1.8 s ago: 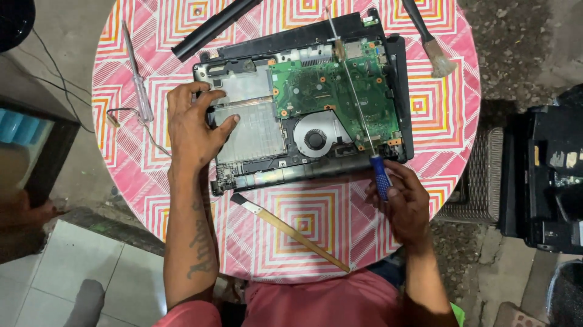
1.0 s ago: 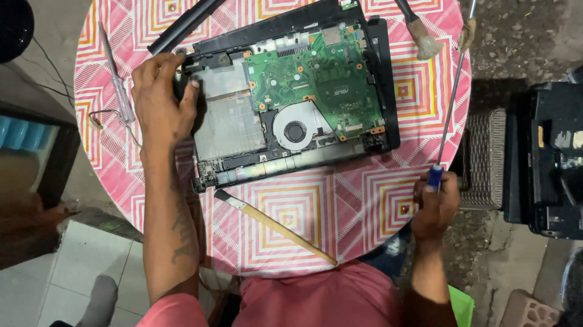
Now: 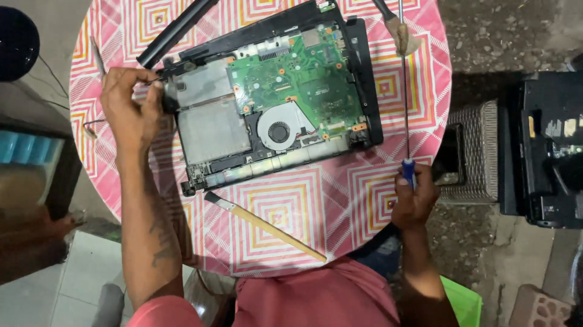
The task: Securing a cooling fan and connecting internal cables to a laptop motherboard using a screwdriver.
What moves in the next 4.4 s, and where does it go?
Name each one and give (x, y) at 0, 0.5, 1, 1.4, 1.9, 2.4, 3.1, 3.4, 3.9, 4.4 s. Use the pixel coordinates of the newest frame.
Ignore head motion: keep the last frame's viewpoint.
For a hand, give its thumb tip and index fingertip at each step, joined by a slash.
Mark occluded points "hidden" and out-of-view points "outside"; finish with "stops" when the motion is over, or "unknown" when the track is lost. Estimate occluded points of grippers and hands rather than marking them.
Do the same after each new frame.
black plastic bracket: (181, 68) (303, 143) (310, 150) (313, 151) (316, 149) (317, 149) (309, 147) (310, 151) (314, 150) (297, 154)
left hand: (187, 102)/(189, 91) (277, 155)/(279, 152) (291, 162)/(290, 158) (286, 161)/(288, 161) (301, 175)/(297, 157) (305, 169)/(304, 157) (300, 163)/(300, 155) (295, 164)/(304, 160) (305, 166)/(308, 154) (285, 161)/(282, 146)
right hand: (414, 173)/(413, 169) (406, 174)/(403, 170) stops

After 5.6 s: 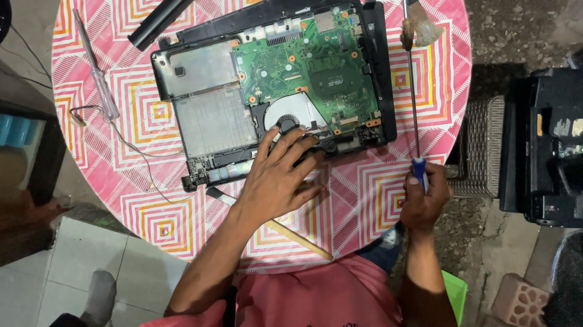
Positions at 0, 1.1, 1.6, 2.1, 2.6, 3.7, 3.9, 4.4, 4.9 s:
black plastic bracket: (327, 145) (325, 146) (326, 143) (259, 110) (201, 95) (159, 99) (183, 101) (237, 110) (311, 140)
left hand: (327, 187)/(318, 163) (306, 153)/(309, 145) (313, 151)/(313, 146) (244, 119)/(243, 108) (204, 113)/(187, 80) (170, 117)/(152, 80) (190, 115)/(174, 80) (229, 118)/(230, 98) (300, 148)/(306, 143)

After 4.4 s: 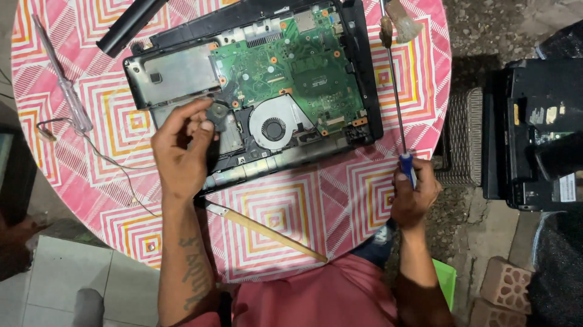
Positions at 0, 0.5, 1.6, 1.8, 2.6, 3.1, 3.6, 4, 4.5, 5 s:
black plastic bracket: (217, 114) (297, 142) (310, 135) (310, 134) (310, 135) (300, 139) (303, 138) (303, 137) (305, 136) (309, 135)
left hand: (209, 124)/(208, 102) (287, 151)/(292, 145) (308, 150)/(302, 140) (302, 145)/(302, 138) (301, 140)/(312, 140) (261, 148)/(272, 139) (270, 157)/(274, 150) (272, 161)/(275, 154) (267, 160)/(276, 150) (297, 153)/(298, 137)

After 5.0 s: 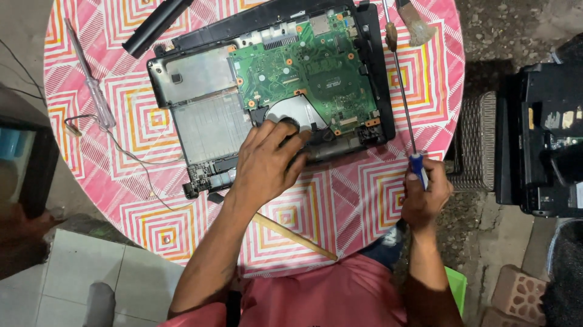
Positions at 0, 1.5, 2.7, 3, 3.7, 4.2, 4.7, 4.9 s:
long blue-handled screwdriver: (404, 96) (291, 204) stops
black plastic bracket: (320, 135) (315, 136) (300, 146) (300, 147) (313, 141) (314, 141) (313, 140) (307, 146)
left hand: (308, 152)/(309, 137) (279, 149)/(282, 139) (283, 149)/(289, 134) (283, 151)/(291, 134) (300, 154)/(303, 144) (298, 154)/(302, 146) (294, 156)/(290, 149) (296, 157)/(291, 151)
right hand: (415, 168)/(414, 164) (352, 205)/(347, 190) (309, 145)/(304, 142) (313, 146)/(305, 144) (326, 146)/(318, 139) (327, 144)/(323, 139) (321, 143)/(322, 138) (313, 148)/(308, 139)

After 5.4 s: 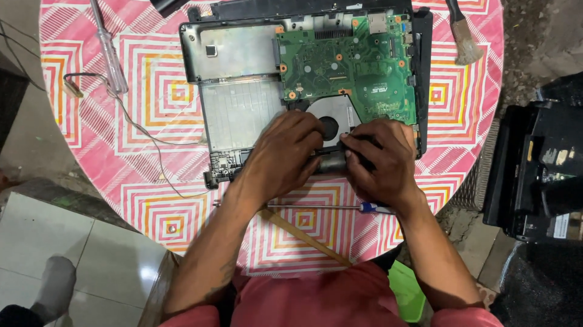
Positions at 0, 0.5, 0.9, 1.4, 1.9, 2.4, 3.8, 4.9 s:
long blue-handled screwdriver: (307, 206) (307, 206) (307, 206) (307, 206) (307, 206) (307, 206) (309, 200) (295, 190)
black plastic bracket: (337, 147) (336, 146) (347, 140) (350, 135) (349, 135) (347, 127) stops
thin wooden-handled brush: (292, 230) (292, 230) (292, 230) (292, 230) (292, 230) (292, 230) (292, 230) (288, 205)
left hand: (320, 155)/(316, 144) (320, 156)/(319, 145) (324, 158)/(335, 143) (333, 156)/(337, 141) (337, 155)/(336, 147) (340, 165)/(331, 156) (331, 148)/(334, 146) (194, 212)/(183, 164)
right hand: (346, 147)/(343, 141) (349, 149)/(339, 140) (368, 147)/(367, 138) (391, 139)/(387, 137) (387, 140)/(385, 136) (390, 145)/(391, 139) (362, 210)/(364, 193) (356, 211)/(359, 193)

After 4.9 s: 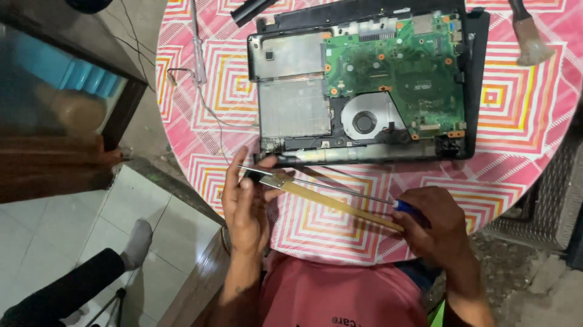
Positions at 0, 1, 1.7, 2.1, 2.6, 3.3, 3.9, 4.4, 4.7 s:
long blue-handled screwdriver: (335, 189) (339, 187) (355, 181) (376, 156) (369, 160) (362, 177) (354, 181) (358, 183) (359, 182)
thin wooden-handled brush: (326, 200) (333, 222) (310, 251) (285, 208) (294, 198) (304, 198) stops
left hand: (245, 181)/(243, 148) (269, 179)/(276, 153) (280, 187)/(289, 163) (234, 176)/(238, 170) (247, 168)/(241, 157) (315, 159)/(321, 157) (307, 156)/(306, 155) (306, 155)/(310, 152) (306, 155)/(309, 150)
right hand: (391, 215)/(397, 199) (400, 209)/(406, 195) (422, 203)/(431, 190) (431, 201)/(437, 185) (430, 198)/(417, 194) (425, 215)/(419, 204) (410, 223)/(411, 208) (414, 222)/(415, 207) (414, 221)/(415, 205)

